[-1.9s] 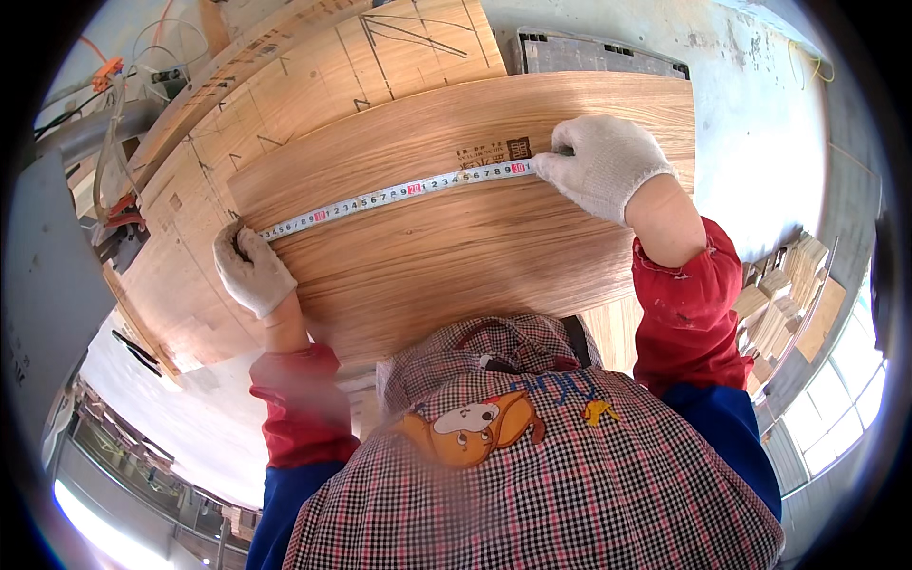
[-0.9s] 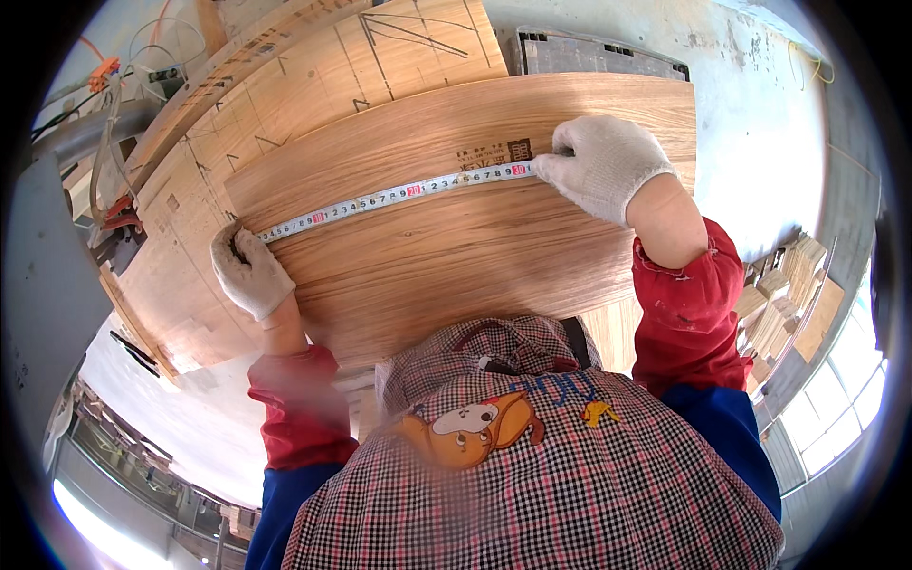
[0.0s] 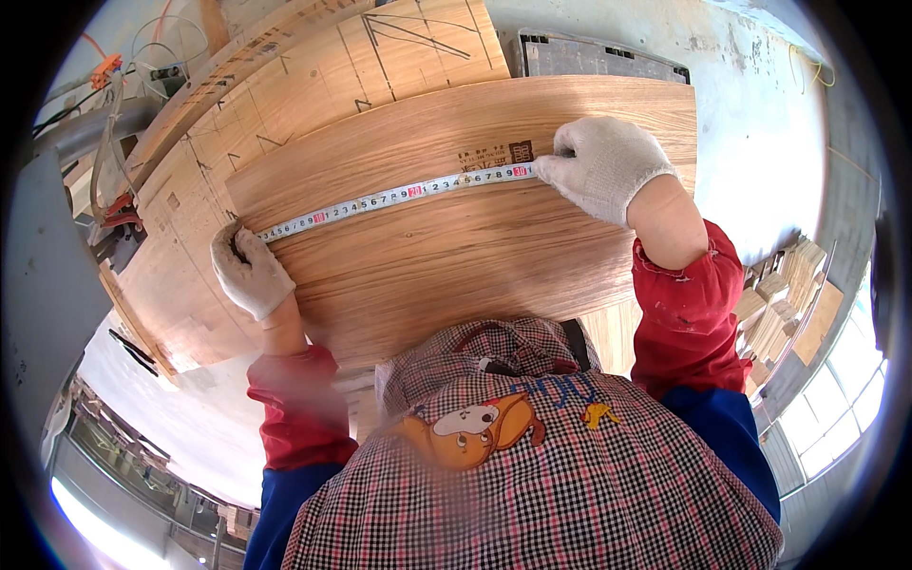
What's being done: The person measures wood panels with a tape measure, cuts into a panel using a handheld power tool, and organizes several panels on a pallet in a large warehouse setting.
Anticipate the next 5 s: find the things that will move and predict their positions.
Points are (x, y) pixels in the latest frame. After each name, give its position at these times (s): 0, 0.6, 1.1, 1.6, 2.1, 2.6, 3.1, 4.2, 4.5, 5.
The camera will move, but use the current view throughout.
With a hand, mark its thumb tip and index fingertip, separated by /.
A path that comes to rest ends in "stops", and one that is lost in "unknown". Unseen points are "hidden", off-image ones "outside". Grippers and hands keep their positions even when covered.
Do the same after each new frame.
wood panel with branded logo: (460, 228) (460, 228) (460, 228) (460, 228) (449, 212) (497, 172) (504, 215) (285, 263) stops
green tape measure: (406, 192) (408, 193) (409, 194) (395, 200) (444, 143) (642, 188) (634, 269) (344, 306) (314, 314) (305, 306)
left hand: (241, 236)/(237, 224) (243, 235)/(239, 223) (242, 235)/(239, 222) (256, 241)/(241, 235) (401, 379)/(396, 369) (422, 332)/(424, 317) (457, 335)/(459, 300) (257, 355)/(254, 327) (250, 347)/(256, 329) (248, 345)/(248, 342)
right hand: (548, 160)/(576, 172) (547, 164)/(579, 171) (549, 165)/(581, 172) (553, 167)/(582, 172) (577, 114)/(596, 124) (641, 162)/(626, 159) (643, 233)/(635, 245) (436, 309)/(458, 297) (398, 288)/(424, 274) (365, 261)/(401, 244)

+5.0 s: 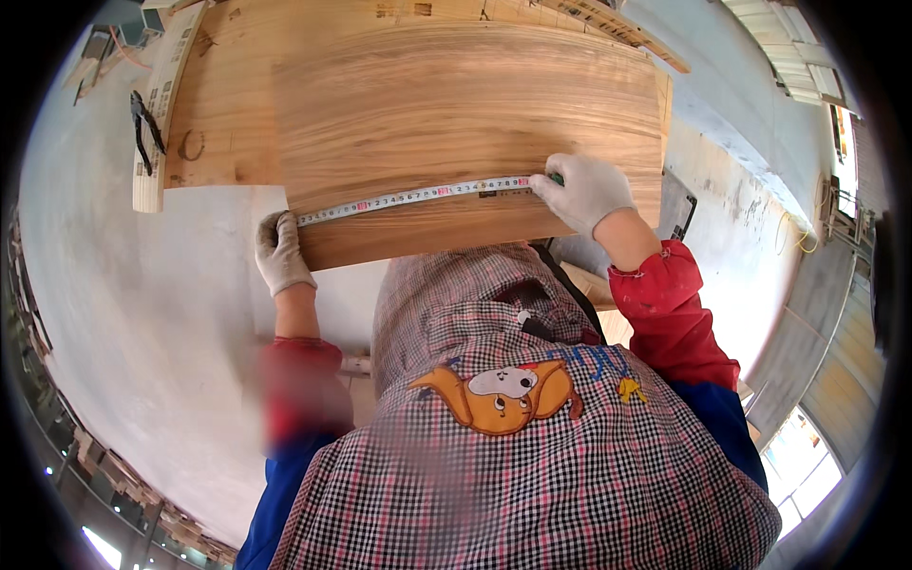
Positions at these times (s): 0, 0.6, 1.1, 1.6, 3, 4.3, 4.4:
wood panel with branded logo: (473, 131) (473, 131) (473, 131) (473, 131) (488, 130) (498, 535) (438, 544)
green tape measure: (425, 194) (425, 197) (425, 197) (424, 197) (191, 65) hidden hidden
left hand: (287, 215)/(287, 213) (283, 219)/(281, 217) (281, 220)/(279, 216) (281, 218)/(281, 212) (211, 70)/(182, 45) (469, 462)/(498, 516) (456, 491)/(475, 533)
right hand: (538, 180)/(559, 187) (540, 179)/(557, 186) (537, 180)/(555, 186) (537, 179)/(556, 186) (499, 227)/(485, 231) (433, 512)/(437, 505) (406, 536)/(409, 532)

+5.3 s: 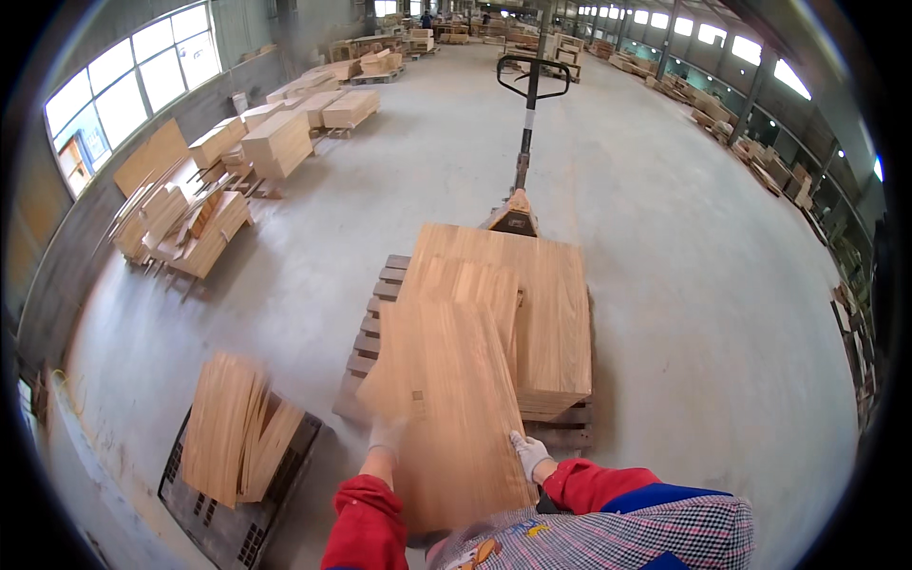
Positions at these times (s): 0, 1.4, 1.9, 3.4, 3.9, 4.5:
wood panel with branded logo: (446, 406) (424, 364) hidden hidden hidden hidden
left hand: (406, 419)/(391, 412) outside outside unknown
right hand: (513, 436)/(510, 447) (382, 475)/(382, 458) outside unknown

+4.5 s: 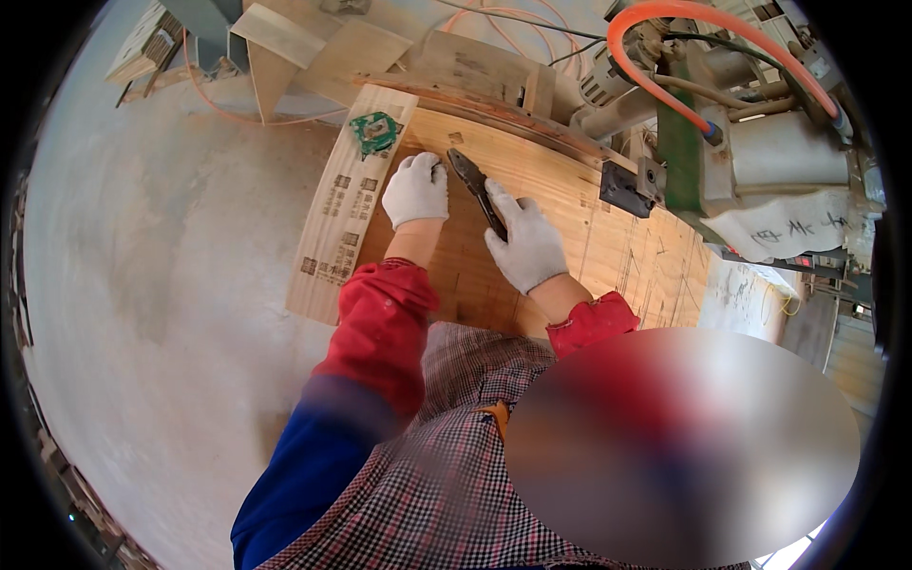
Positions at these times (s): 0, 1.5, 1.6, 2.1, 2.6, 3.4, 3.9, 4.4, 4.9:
black pliers: (477, 190) (329, 190) (335, 192) (334, 233) stops
light wood-grain panel: (621, 449) (621, 449) (621, 449) (621, 449) (621, 449) (617, 453) (647, 452) (635, 340) (610, 312)
left hand: (438, 166)/(433, 161) (336, 214)/(315, 182) (335, 209)/(315, 178) (548, 271)/(550, 243) (631, 424)/(638, 416) (591, 427)/(597, 420) (558, 405)/(566, 396) (526, 395)/(538, 376) (485, 367)/(478, 334)
right hand: (496, 232)/(494, 184) (450, 313)/(452, 265) (488, 311)/(489, 274) (611, 395)/(612, 387) (586, 420)/(582, 417) (602, 440)/(597, 434) (627, 485)/(622, 477) (595, 414)/(577, 399) (587, 385)/(576, 378)

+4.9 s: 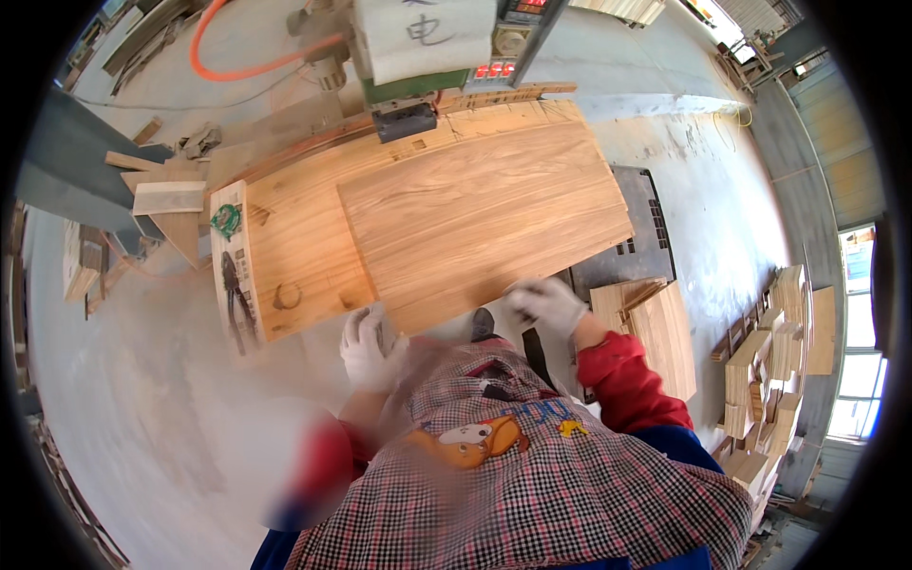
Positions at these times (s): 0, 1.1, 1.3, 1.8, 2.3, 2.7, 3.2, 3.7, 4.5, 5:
light wood-grain panel: (484, 221) (418, 186) (411, 187) (403, 189) (402, 186) (400, 189) (407, 196) (428, 200) stops
left hand: (407, 339)/(380, 314) (341, 301)/(310, 267) (334, 303)/(302, 269) (333, 304)/(301, 270) (331, 303)/(300, 270) (331, 302)/(300, 270) (326, 299)/(300, 269) (315, 301)/(295, 267) stops
right hand: (513, 298)/(507, 300) (574, 221)/(579, 174) (571, 224)/(575, 175) (569, 224)/(575, 175) (566, 220)/(572, 174) (567, 223)/(571, 174) (566, 219)/(573, 173) (556, 220)/(565, 175) unknown

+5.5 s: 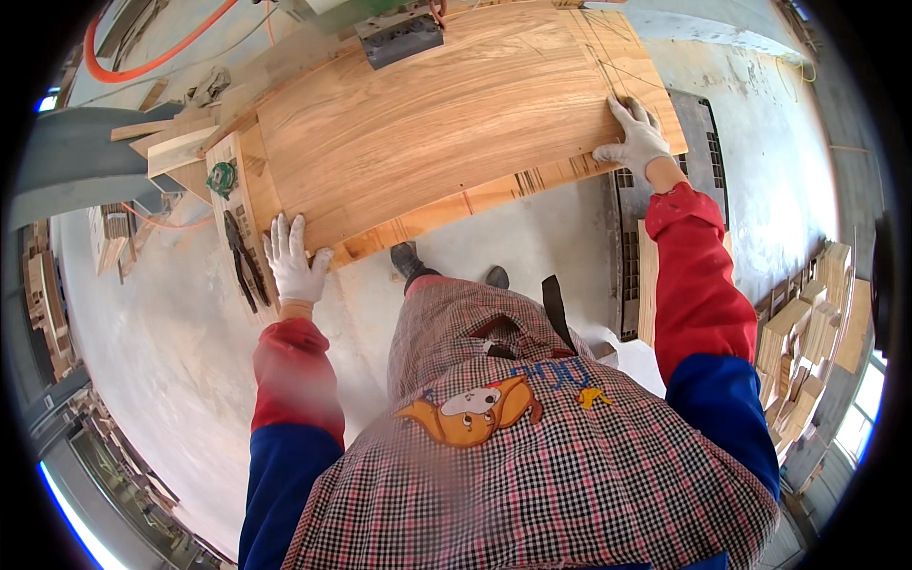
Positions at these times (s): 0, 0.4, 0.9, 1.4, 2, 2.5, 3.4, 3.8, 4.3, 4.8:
light wood-grain panel: (437, 124) (433, 125) (417, 117) (418, 118) (414, 117) (423, 124) (435, 117) (432, 119) (427, 120) (432, 112)
right hand: (602, 155)/(613, 99) (602, 153)/(613, 98) (615, 156)/(620, 98) (635, 150)/(635, 99) (631, 153)/(631, 104) (616, 152)/(625, 98) (603, 154)/(614, 99) (602, 154)/(614, 98) (600, 149)/(616, 101) (621, 149)/(640, 121)

